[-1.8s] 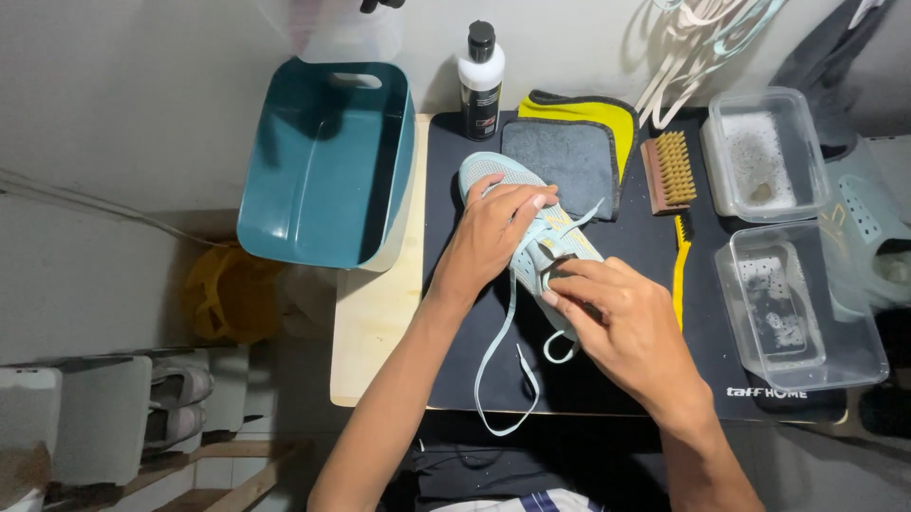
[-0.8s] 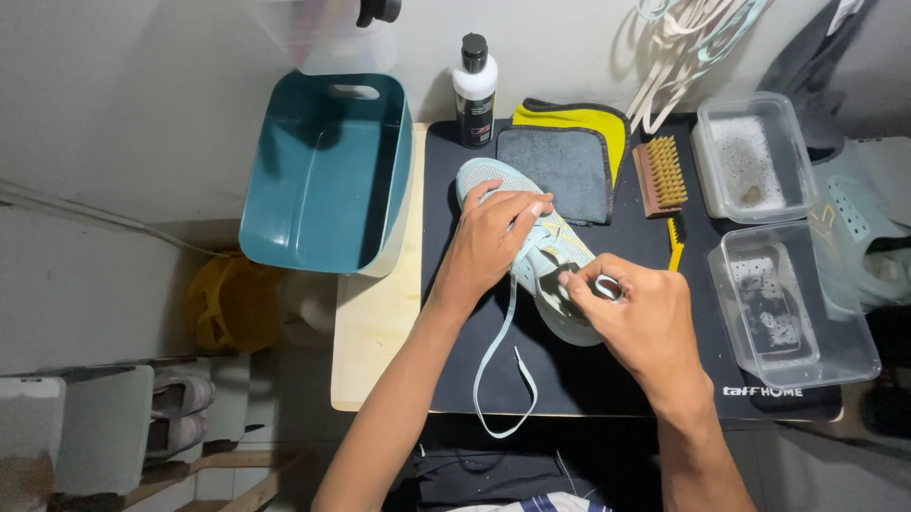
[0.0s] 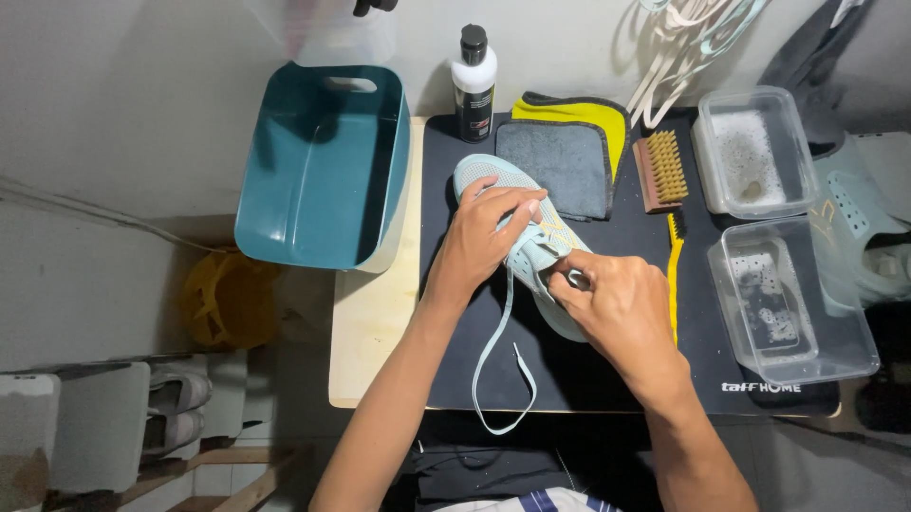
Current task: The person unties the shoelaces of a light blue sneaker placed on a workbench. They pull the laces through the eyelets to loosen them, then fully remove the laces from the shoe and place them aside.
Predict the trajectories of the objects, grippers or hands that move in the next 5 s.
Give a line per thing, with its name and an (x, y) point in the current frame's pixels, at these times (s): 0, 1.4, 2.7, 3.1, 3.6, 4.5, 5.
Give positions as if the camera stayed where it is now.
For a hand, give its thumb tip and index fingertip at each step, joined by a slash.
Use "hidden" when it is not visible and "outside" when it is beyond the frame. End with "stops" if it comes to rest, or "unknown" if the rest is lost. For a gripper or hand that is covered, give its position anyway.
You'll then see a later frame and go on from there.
light blue shoelace: (517, 270) (497, 283) stops
left hand: (539, 204)/(541, 216) (543, 211)/(535, 218) (544, 213)/(547, 205) (528, 214)/(536, 205) (534, 217)/(536, 218) (510, 194)/(533, 199) (515, 201)/(533, 203)
right hand: (549, 273)/(562, 281) (567, 287)/(573, 271) (544, 243)/(544, 236) (533, 230)/(543, 237) (551, 229)/(565, 235) (549, 230)/(567, 232) (534, 246)/(546, 236)

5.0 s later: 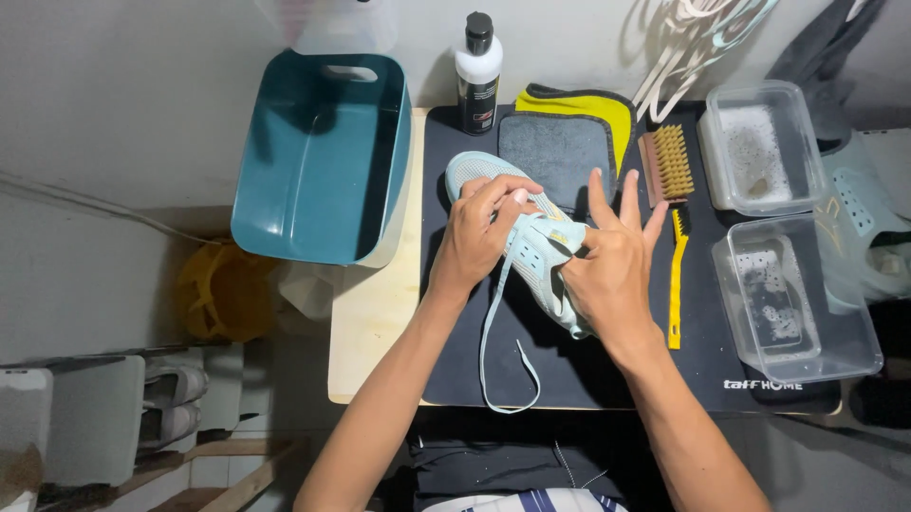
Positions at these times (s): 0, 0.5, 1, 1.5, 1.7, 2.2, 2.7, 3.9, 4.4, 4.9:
light blue sneaker: (534, 242) (532, 251) (534, 251) (525, 254) (525, 256) (520, 261) (506, 273) (568, 276) (570, 285) (571, 274)
light blue shoelace: (505, 270) (505, 270) (505, 270) (532, 251) (528, 249) (536, 269) (511, 281) (568, 279) (602, 299) (562, 276)
left hand: (523, 194)/(541, 196) (523, 185)/(544, 189) (517, 177)/(542, 181) (524, 193)/(543, 189) (530, 208)/(537, 192) (538, 211)/(544, 197) (532, 203)/(542, 192) (554, 237)/(557, 226) (557, 230)/(557, 232) (550, 232)/(535, 230)
right hand: (540, 240)/(552, 230) (541, 278)/(543, 272) (555, 274)/(548, 265) (570, 273)/(580, 281) (565, 275)/(562, 273) (579, 319)/(579, 326) (540, 328)/(544, 342) (623, 305)/(609, 304) (708, 353)/(692, 388) (616, 289)/(624, 308)

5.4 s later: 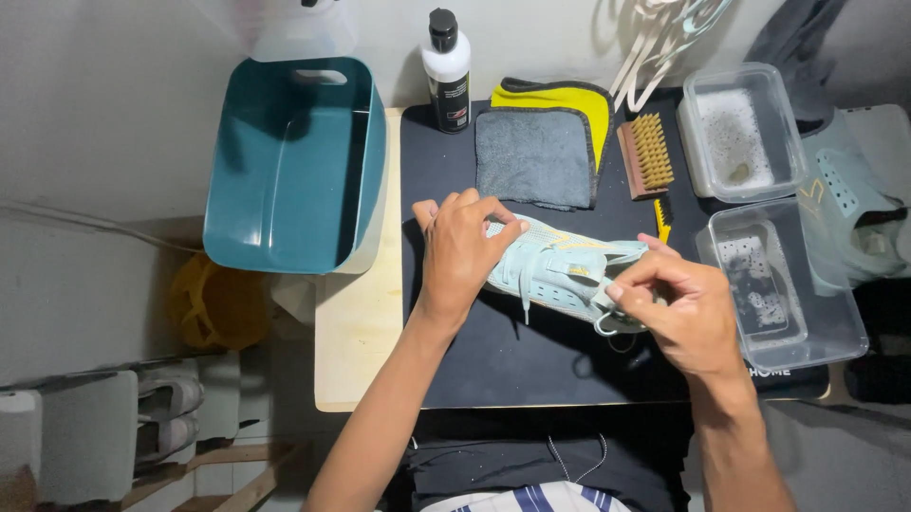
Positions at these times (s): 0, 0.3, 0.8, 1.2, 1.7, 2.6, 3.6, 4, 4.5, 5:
light blue sneaker: (548, 269) (551, 271) (551, 268) (550, 264) (550, 267) (550, 270) (537, 253) (514, 253) stops
light blue shoelace: (569, 277) (611, 293) (555, 277) (547, 268) (556, 280) (522, 254) (522, 254) (522, 254) (504, 235) (516, 203)
left hand: (523, 223)/(510, 227) (525, 221)/(512, 227) (522, 222)/(508, 224) (521, 222)/(506, 225) (520, 226)/(504, 230) (517, 205)/(505, 206) (474, 174)/(462, 160) (483, 182)/(475, 173) (490, 180)/(476, 166) (490, 173)/(470, 162)
right hand: (616, 288)/(627, 302) (798, 327)/(779, 335) (610, 281)/(601, 276) (599, 269)/(617, 294) (600, 296)/(622, 310) (614, 267)/(603, 253) (596, 269)/(578, 245) (554, 263)/(533, 246) (535, 235)/(536, 231) (531, 212)/(538, 216)

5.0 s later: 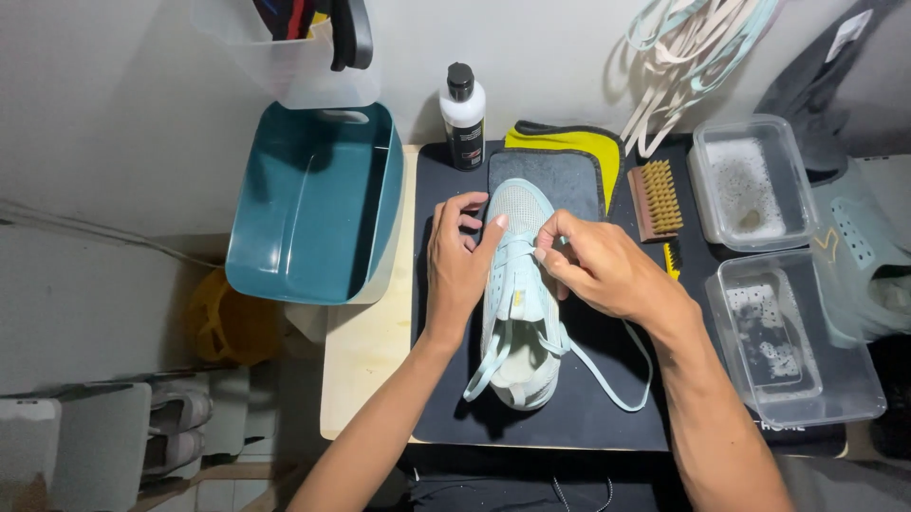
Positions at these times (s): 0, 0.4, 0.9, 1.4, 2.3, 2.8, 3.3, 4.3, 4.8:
light blue shoelace: (524, 260) (527, 262) (529, 257) (517, 265) (530, 254) (515, 255) (495, 249) (498, 266) (517, 255)
left hand: (502, 218)/(484, 206) (511, 272)/(507, 250) (518, 278)/(514, 255) (512, 260)/(498, 244) (524, 257)/(527, 268) (512, 260)/(510, 250) (486, 228)/(493, 229) (507, 244)/(507, 252) (504, 262)/(493, 245)
right hand: (541, 257)/(548, 261) (551, 270)/(551, 258) (548, 253)/(553, 261) (539, 267)/(542, 263) (546, 254)/(552, 256) (544, 253)/(546, 249) (551, 311)/(531, 228) (509, 267)/(511, 212) (517, 239)/(513, 238)

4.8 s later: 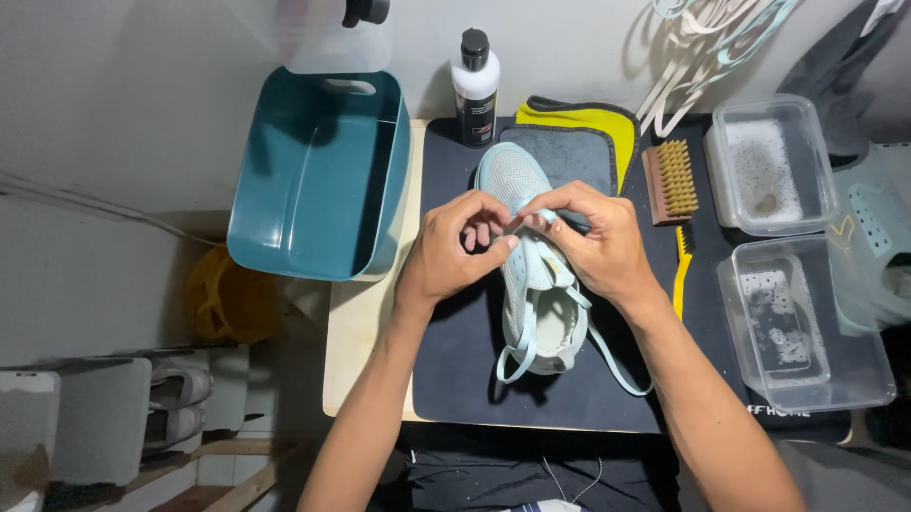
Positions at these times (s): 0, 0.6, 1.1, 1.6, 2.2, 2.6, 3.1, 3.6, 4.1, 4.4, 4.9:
light blue shoelace: (537, 225) (497, 224) (548, 204) (493, 246) (533, 201) (490, 209) (527, 181) (502, 195) (498, 194) stops
left hand: (513, 238)/(503, 220) (464, 200)/(468, 207) (516, 237)/(510, 222) (478, 206)/(475, 205) (507, 215)/(506, 214) (494, 208)/(492, 207) (507, 223)/(501, 222) (510, 214)/(504, 217) (489, 203)/(492, 226) (490, 217)/(492, 231) (491, 251)/(494, 221)
right hand: (529, 214)/(524, 213) (504, 241)/(500, 230) (544, 190)/(545, 196) (502, 241)/(494, 226) (531, 203)/(546, 191) (496, 237)/(494, 226) (526, 198)/(531, 198) (508, 234)/(506, 230) (509, 229)/(512, 233) stops

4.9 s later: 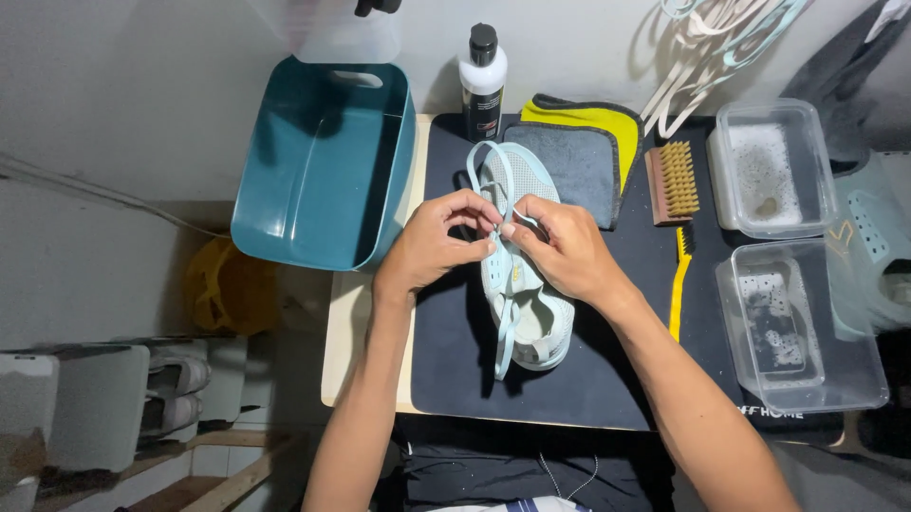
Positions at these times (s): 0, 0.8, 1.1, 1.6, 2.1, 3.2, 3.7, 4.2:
light blue shoelace: (500, 196) (500, 201) (504, 203) (518, 209) (555, 176) (573, 185) stops
left hand: (495, 248)/(499, 219) (496, 253)/(500, 221) (495, 245)/(499, 211) (508, 240)/(494, 225) (498, 220)/(492, 215) (515, 210)/(508, 211) (519, 222)/(521, 215) (516, 220)/(512, 219)
right hand: (509, 225)/(516, 232) (512, 227)/(517, 235) (517, 234)/(518, 232) (523, 240)/(544, 245) (566, 196)/(578, 178) (527, 219)/(524, 205) (536, 208)/(543, 211) (525, 241)/(524, 213)

